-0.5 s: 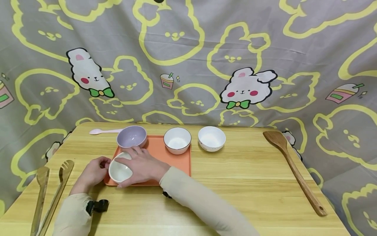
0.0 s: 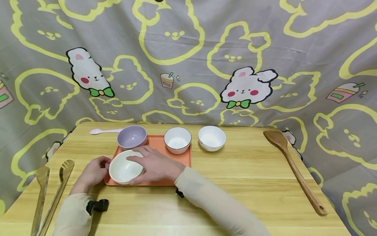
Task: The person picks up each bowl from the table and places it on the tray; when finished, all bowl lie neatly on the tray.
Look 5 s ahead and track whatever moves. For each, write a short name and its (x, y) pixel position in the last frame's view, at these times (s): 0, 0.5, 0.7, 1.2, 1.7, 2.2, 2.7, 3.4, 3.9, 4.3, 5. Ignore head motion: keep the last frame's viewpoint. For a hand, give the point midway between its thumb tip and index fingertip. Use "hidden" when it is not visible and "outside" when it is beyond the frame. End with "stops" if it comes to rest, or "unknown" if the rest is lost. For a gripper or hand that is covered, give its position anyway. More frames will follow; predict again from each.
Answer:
right hand: (126, 172) (141, 175) (146, 176) (154, 180) (163, 182) (174, 179) (186, 183) (205, 174) (214, 162) (209, 154) (201, 141)

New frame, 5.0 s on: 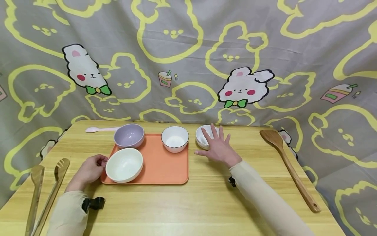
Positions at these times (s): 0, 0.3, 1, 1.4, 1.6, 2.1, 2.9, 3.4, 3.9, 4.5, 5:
small white patterned bowl: (209, 137) (209, 137) (209, 137) (211, 139) (212, 142) (213, 150) (205, 161) (190, 164) (177, 165) (173, 165) (172, 166)
right hand: (199, 140) (198, 136) (199, 135) (202, 138) (203, 141) (204, 152) (196, 167) (183, 172) (170, 172) (165, 173) (163, 173)

